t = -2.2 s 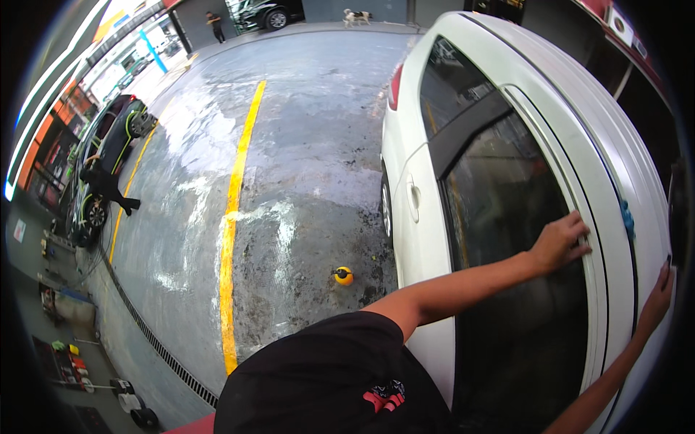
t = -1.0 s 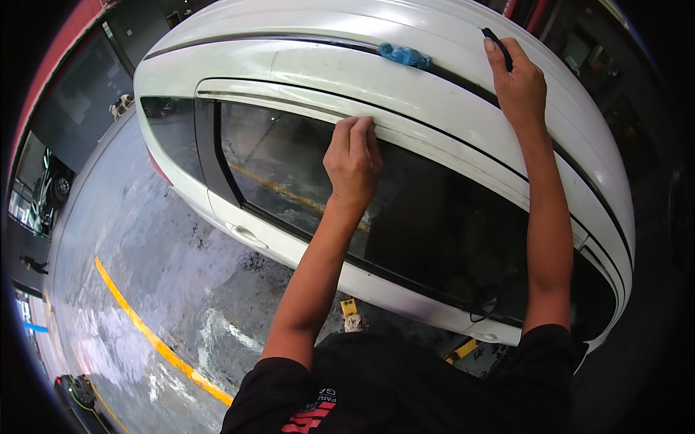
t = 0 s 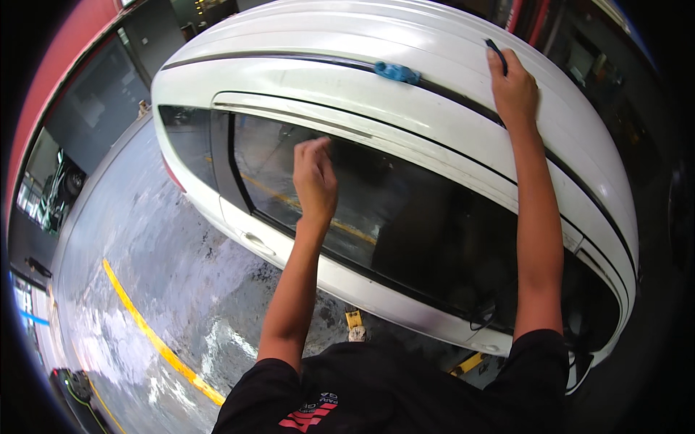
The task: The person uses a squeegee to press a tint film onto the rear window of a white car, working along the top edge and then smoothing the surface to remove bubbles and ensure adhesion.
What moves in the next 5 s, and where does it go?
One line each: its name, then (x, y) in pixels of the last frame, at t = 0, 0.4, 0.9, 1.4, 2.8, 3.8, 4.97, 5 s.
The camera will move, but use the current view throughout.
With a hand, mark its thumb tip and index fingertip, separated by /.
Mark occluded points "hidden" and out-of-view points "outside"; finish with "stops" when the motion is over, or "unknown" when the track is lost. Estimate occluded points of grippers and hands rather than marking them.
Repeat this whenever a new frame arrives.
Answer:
dark blue plastic squeegee: (497, 55) (507, 50) (413, 111) (378, 173) (389, 146) (381, 141) (381, 147) (385, 146)
left hand: (323, 149)/(325, 144) (309, 205)/(308, 190) (348, 97)/(362, 92) (352, 119)/(357, 114) (336, 66)/(334, 63) stops
right hand: (489, 52)/(497, 59) (501, 54)/(503, 53) (423, 125)/(426, 111) (386, 193)/(377, 149) (397, 158)/(385, 140) (389, 156)/(377, 137) (398, 162)/(387, 143) (398, 161)/(386, 142)

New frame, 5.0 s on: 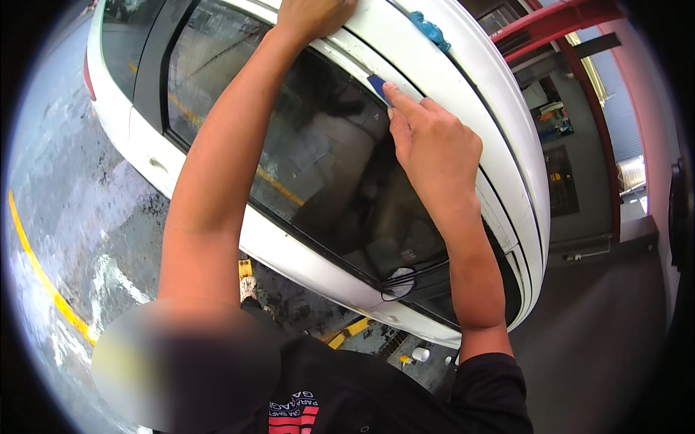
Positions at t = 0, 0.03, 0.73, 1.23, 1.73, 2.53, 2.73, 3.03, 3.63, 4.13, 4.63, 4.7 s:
right hand: (398, 117)/(392, 91) (398, 115)/(392, 90) (394, 106)/(390, 83) (399, 110)/(395, 87) (395, 104)/(391, 79) (400, 112)/(395, 87) (399, 113)/(395, 90) (394, 112)/(391, 88) (395, 103)/(390, 84) (393, 101)/(387, 81) (386, 102)/(382, 76) (391, 107)/(387, 82)

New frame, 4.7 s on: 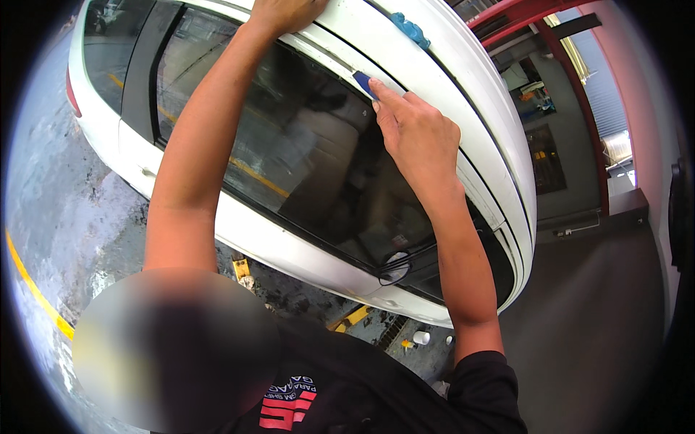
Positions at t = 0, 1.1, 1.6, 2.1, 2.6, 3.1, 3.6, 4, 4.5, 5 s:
dark blue plastic squeegee: (371, 90) (475, 66) (486, 55) (467, 49) (496, 54) (505, 70) (511, 83) (510, 78) (504, 66) (495, 56)
left hand: outside outside (337, 75)/(344, 62) (334, 72)/(345, 65) (333, 70)/(337, 62) (334, 68)/(335, 62) (338, 65)/(333, 59) (330, 64)/(332, 58) (332, 71)/(336, 65) (321, 70)/(322, 64)
right hand: (381, 108)/(376, 84) (467, 70)/(477, 50) (482, 59)/(488, 45) (465, 58)/(469, 39) (492, 60)/(500, 44) (498, 62)/(507, 46) (499, 65)/(506, 49) (499, 67)/(508, 49) (497, 65)/(505, 47) (492, 65)/(497, 45)

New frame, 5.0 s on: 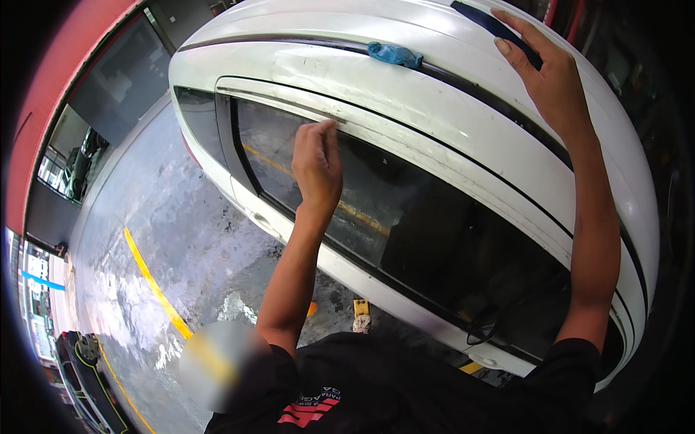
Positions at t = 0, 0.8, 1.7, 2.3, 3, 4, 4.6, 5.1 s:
dark blue plastic squeegee: (498, 30) (487, 38) (456, 51) (486, 57) (492, 59) (507, 33) (488, 33) (359, 137)
left hand: (333, 130)/(329, 126) (338, 125)/(333, 124) (335, 119)/(328, 119) (330, 118)/(326, 121) (328, 120)/(325, 119) (292, 144)/(291, 131) (242, 125)/(226, 116) (234, 113)/(220, 100)
right hand: (498, 45)/(493, 15) (489, 49)/(485, 19) (462, 67)/(453, 36) (472, 59)/(464, 32) (476, 62)/(469, 34) (513, 43)/(507, 19) (500, 48)/(488, 17) (368, 155)/(368, 132)

